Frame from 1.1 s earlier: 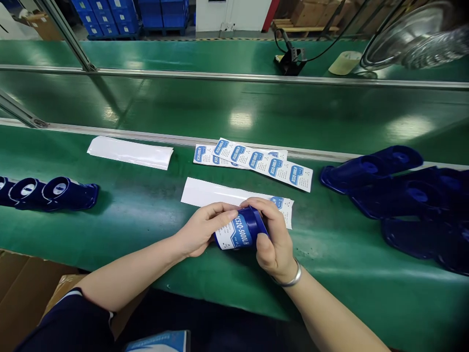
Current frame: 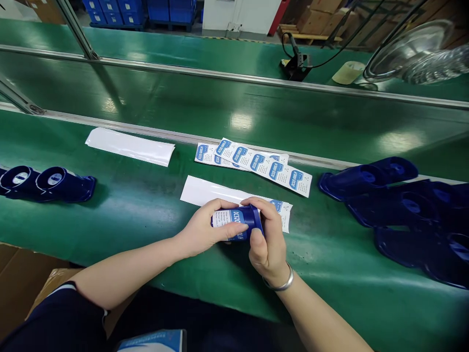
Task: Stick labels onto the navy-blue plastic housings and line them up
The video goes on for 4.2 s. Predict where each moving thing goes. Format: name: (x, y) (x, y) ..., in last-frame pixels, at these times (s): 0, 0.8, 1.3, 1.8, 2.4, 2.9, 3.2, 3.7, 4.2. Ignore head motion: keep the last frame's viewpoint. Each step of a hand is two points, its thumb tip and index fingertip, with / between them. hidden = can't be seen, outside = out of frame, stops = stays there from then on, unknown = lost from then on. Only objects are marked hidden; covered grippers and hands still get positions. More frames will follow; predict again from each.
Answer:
navy-blue plastic housing: (237, 224) (234, 230) (232, 231) (240, 223) (237, 219) (236, 216) (241, 214) (249, 223) (96, 193)
left hand: (248, 223)/(239, 209) (238, 209)/(239, 208) (246, 219)/(236, 207) (254, 247)/(233, 201) (248, 228)/(232, 195) (249, 233)/(229, 197) (244, 237)/(231, 193) (248, 245)/(238, 200) (109, 191)/(87, 177)
right hand: (250, 230)/(249, 203) (242, 248)/(246, 212) (239, 252)/(244, 212) (255, 236)/(254, 203) (263, 230)/(251, 198) (260, 218)/(249, 194) (273, 212)/(257, 190) unknown

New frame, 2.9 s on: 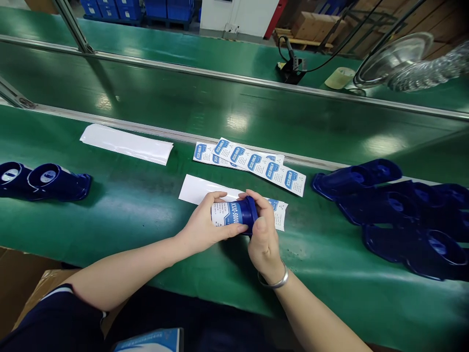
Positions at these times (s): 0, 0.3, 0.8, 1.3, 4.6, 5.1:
navy-blue plastic housing: (234, 215) (240, 213) (248, 221) (92, 192) hidden hidden
blue and white label sticker: (276, 208) hidden hidden hidden outside outside
left hand: (247, 232)/(228, 196) (243, 235)/(230, 192) (247, 243)/(237, 199) (105, 189)/(82, 175) (235, 206)/(269, 189) (301, 259)/(331, 250)
right hand: (259, 217)/(248, 193) (271, 210)/(255, 189) unknown

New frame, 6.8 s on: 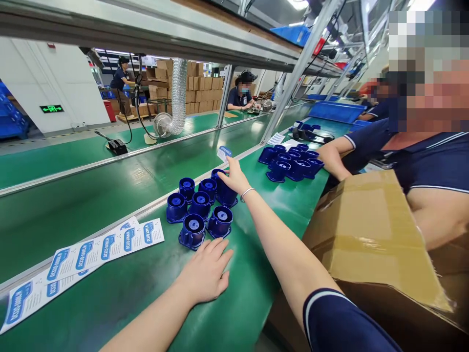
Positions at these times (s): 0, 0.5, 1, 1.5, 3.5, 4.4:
navy-blue plastic housing: (226, 192) (228, 196) (227, 193) (246, 182) outside (111, 343)
blue and white label sticker: (224, 154) (202, 153) (227, 158) (280, 142) (103, 340) outside
left hand: (226, 275)/(234, 254) (232, 278)/(235, 258) (224, 269)/(233, 251) (226, 269)/(232, 251) outside/(87, 329) outside/(78, 339)
right hand: (217, 175)/(223, 156) (204, 173)/(203, 154) (220, 182)/(226, 159) (240, 180)/(276, 154) (108, 330)/(127, 299) outside

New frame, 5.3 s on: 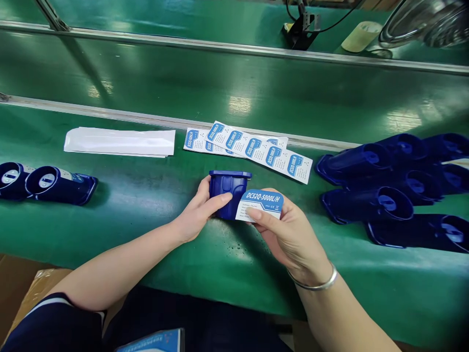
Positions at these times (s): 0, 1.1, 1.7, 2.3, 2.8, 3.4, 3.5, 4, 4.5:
left hand: (231, 191)/(226, 176) (234, 192)/(226, 177) (233, 192)/(225, 176) (242, 210)/(228, 177) (243, 208)/(227, 177) (242, 210)/(222, 175) (241, 210)/(222, 174) (237, 199)/(223, 176) (243, 214)/(222, 175)

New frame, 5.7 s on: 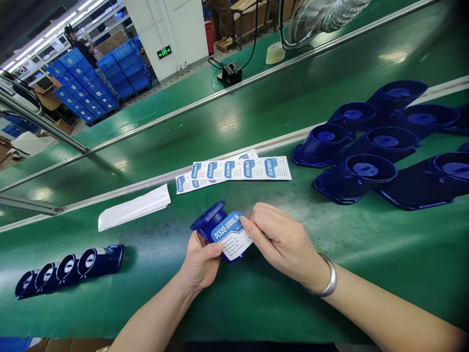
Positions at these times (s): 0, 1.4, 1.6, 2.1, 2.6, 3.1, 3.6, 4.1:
navy-blue plastic housing: (218, 231) (237, 233) (240, 234) (245, 231) (241, 244) (242, 239) (238, 233) (238, 244)
blue and white label sticker: (232, 236) (231, 233) (232, 237) (236, 235) (226, 253) (228, 251) (222, 241) (222, 258)
left hand: (225, 243)/(220, 218) (219, 220)/(245, 230) (220, 221)/(239, 222) (251, 256)/(231, 217) (223, 226)/(231, 225) (226, 233)/(233, 222) (233, 242)/(232, 218) (223, 231)/(231, 231)
right hand: (244, 222)/(263, 245) (245, 212)/(233, 202) (245, 217)/(239, 201) (247, 214)/(249, 194) (243, 258)/(233, 212) (244, 245)/(234, 209) (241, 243)/(239, 203) (238, 254)/(230, 213)

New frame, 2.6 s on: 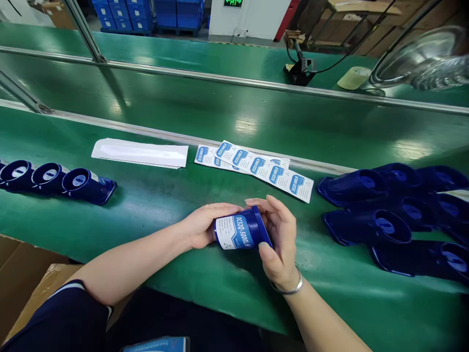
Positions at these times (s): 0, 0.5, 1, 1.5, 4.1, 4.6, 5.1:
navy-blue plastic housing: (242, 230) (246, 226) (245, 220) (239, 229) (1, 226) (4, 221) (4, 221)
blue and white label sticker: (234, 232) (238, 230) (236, 220) (231, 234) hidden hidden hidden
left hand: (241, 207)/(243, 210) (249, 214)/(252, 208) (253, 225)/(251, 204) (250, 212)/(247, 215) (22, 213)/outside (30, 200)/(22, 184) (3, 203)/(25, 182)
right hand: (259, 243)/(270, 199) (263, 233)/(268, 196) (262, 230)/(281, 193) (250, 237)/(266, 198) unknown

